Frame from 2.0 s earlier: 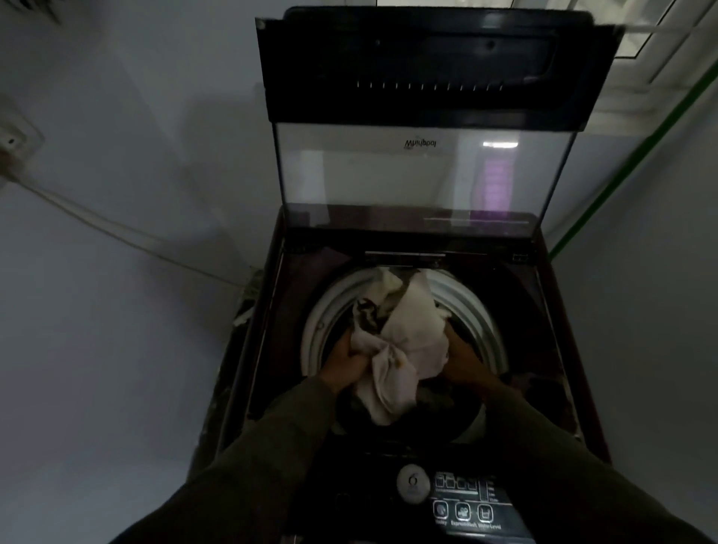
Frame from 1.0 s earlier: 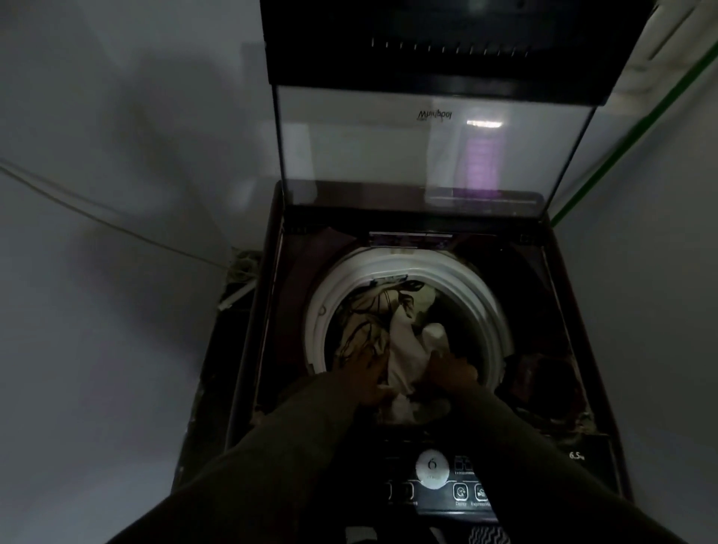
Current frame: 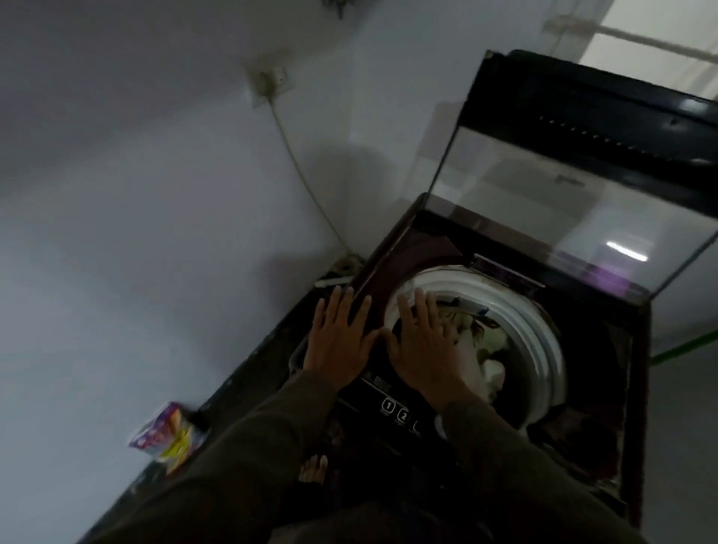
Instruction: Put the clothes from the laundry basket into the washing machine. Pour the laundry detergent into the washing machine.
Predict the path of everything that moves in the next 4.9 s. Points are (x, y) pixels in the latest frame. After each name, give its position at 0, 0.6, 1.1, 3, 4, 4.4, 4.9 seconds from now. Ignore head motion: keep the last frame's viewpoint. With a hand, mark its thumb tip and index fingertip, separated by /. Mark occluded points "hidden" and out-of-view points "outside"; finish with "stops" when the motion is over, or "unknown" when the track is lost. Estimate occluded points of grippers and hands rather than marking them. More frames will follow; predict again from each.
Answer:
colourful Ghadi detergent packet: (168, 436) (168, 436) (168, 436) (229, 460) outside outside outside
left hand: (375, 328)/(363, 300) (231, 421)/(208, 401) (165, 475)/(148, 464) (196, 449)/(195, 440) (401, 391)/(429, 404) (571, 496)/(612, 537) (593, 499)/outside
right hand: (385, 326)/(404, 294) (240, 421)/(245, 369) (187, 463)/(178, 426) (255, 442)/(260, 443) outside outside outside

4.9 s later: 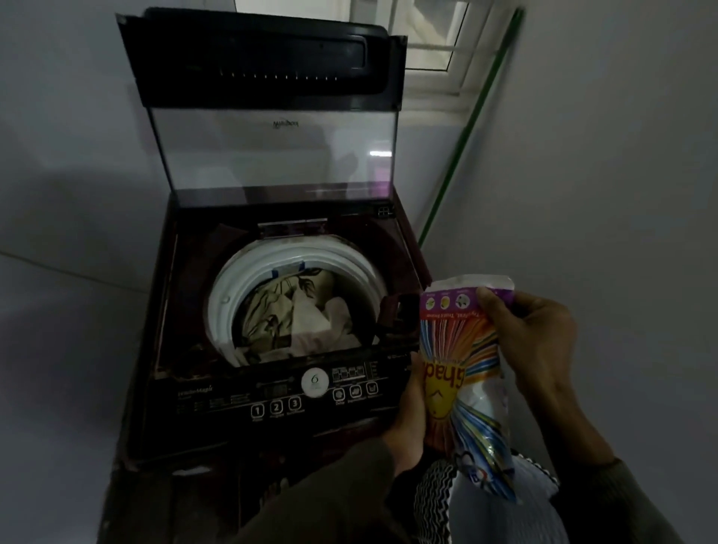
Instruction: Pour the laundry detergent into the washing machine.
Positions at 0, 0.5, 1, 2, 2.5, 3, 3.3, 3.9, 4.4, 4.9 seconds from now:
colourful Ghadi detergent packet: (466, 376) (432, 356) (424, 355) (423, 352) (425, 346) (429, 349) (430, 350) (418, 352) (417, 362) (415, 340)
left hand: (419, 349)/(451, 362) (400, 343)/(447, 371) (397, 346)/(441, 378) (392, 338)/(433, 366) (392, 330)/(434, 359) (394, 333)/(435, 361) (395, 333)/(434, 361) (397, 335)/(435, 364) (393, 341)/(423, 357) (382, 306)/(405, 312)
right hand: (485, 287)/(483, 291) (456, 274)/(458, 281) (447, 276)/(453, 285) (446, 271)/(452, 280) (447, 266)/(450, 273) (448, 270)/(454, 277) (447, 269)/(453, 278) (449, 272)/(447, 281) (464, 291)/(462, 297) (491, 282)/(484, 288)

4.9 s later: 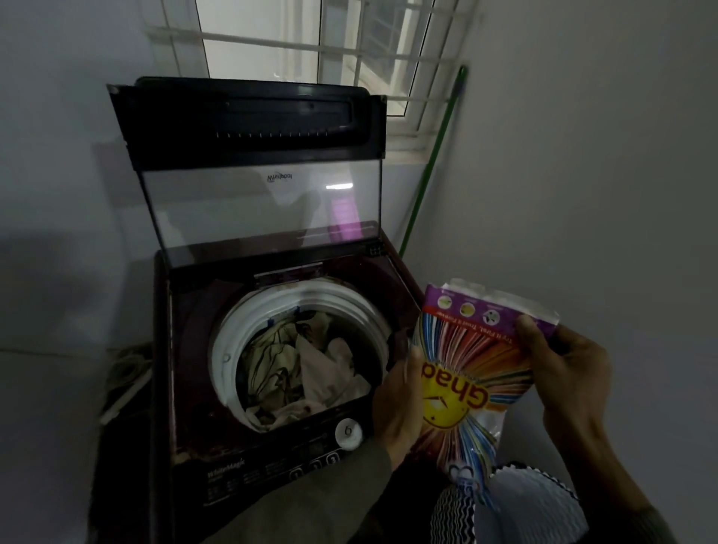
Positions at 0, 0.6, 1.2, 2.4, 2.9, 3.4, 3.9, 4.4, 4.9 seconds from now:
colourful Ghadi detergent packet: (471, 381) (434, 311) (233, 496) outside outside outside outside outside outside
left hand: (418, 349)/(433, 350) (403, 325)/(372, 313) outside/(173, 510) outside outside outside outside outside outside
right hand: (522, 315)/(519, 323) (495, 272)/(478, 268) (244, 409)/(228, 410) outside outside outside outside outside outside

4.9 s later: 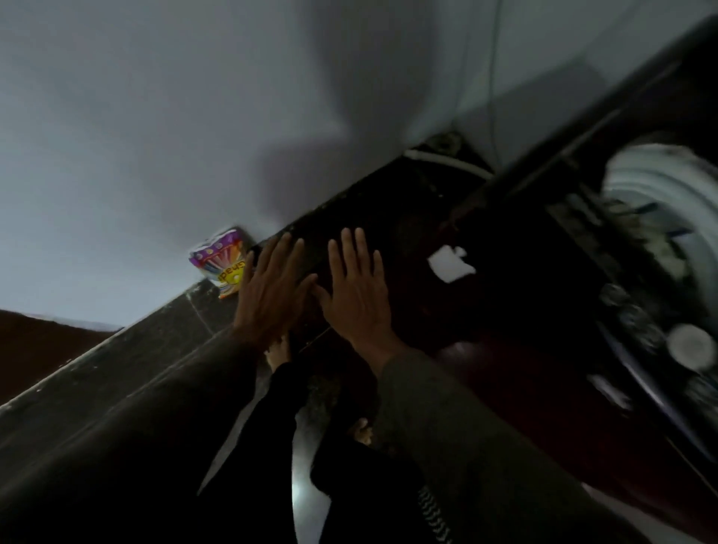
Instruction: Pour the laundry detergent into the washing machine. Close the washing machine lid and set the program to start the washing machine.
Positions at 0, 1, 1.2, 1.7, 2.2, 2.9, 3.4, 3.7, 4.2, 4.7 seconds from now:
left hand: (311, 276)/(297, 247) outside outside outside outside outside outside outside outside outside
right hand: (313, 280)/(339, 242) (692, 273)/outside outside outside outside outside outside outside outside outside

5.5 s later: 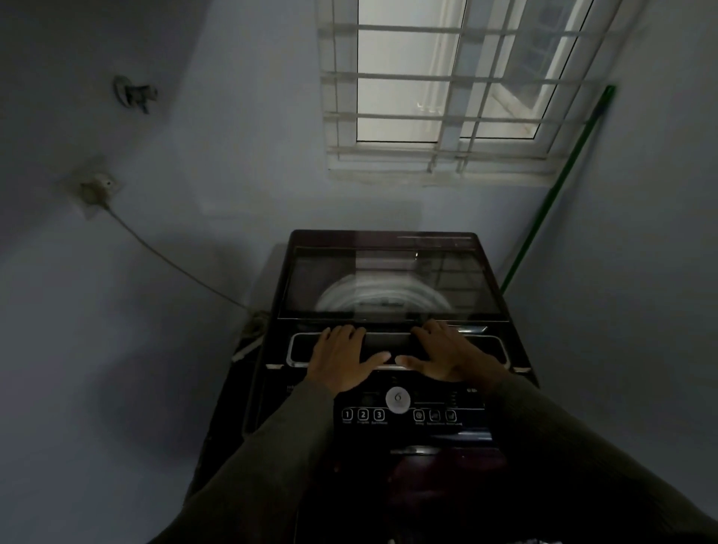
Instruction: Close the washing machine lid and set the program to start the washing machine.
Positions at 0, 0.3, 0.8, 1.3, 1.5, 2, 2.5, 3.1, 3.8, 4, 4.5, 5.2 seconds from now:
left hand: (386, 352)/(361, 328) (371, 346)/(361, 328) (371, 349)/(362, 332) (367, 353)/(359, 338) (368, 352)/(358, 333) (311, 329)/(293, 309) (153, 241)/(127, 216) (88, 195)/(61, 172) (84, 188)/(55, 168) (90, 191)/(60, 168) (168, 211)/(143, 181) (310, 303)/(291, 283)
right hand: (396, 357)/(413, 332) (401, 351)/(414, 334) (400, 352)/(412, 335) (404, 350)/(413, 338) (404, 352)/(412, 335) (335, 334)/(348, 307) (200, 251)/(217, 224) (87, 197)/(104, 178) (89, 199)/(96, 185) (107, 209)/(143, 194) (188, 241)/(210, 219) (330, 303)/(338, 269)

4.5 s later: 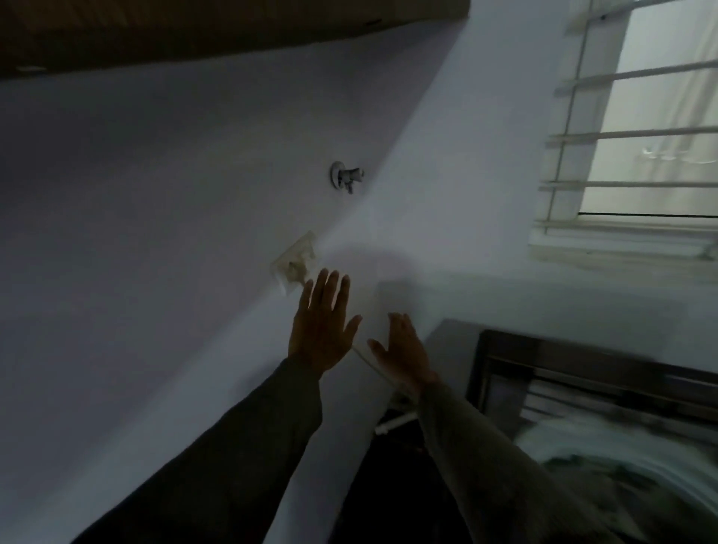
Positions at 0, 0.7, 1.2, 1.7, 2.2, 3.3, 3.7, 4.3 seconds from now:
left hand: (360, 312)/(342, 275) (534, 493)/(497, 438) outside outside outside stops
right hand: (370, 338)/(395, 311) (563, 495)/(577, 434) outside outside outside outside outside outside

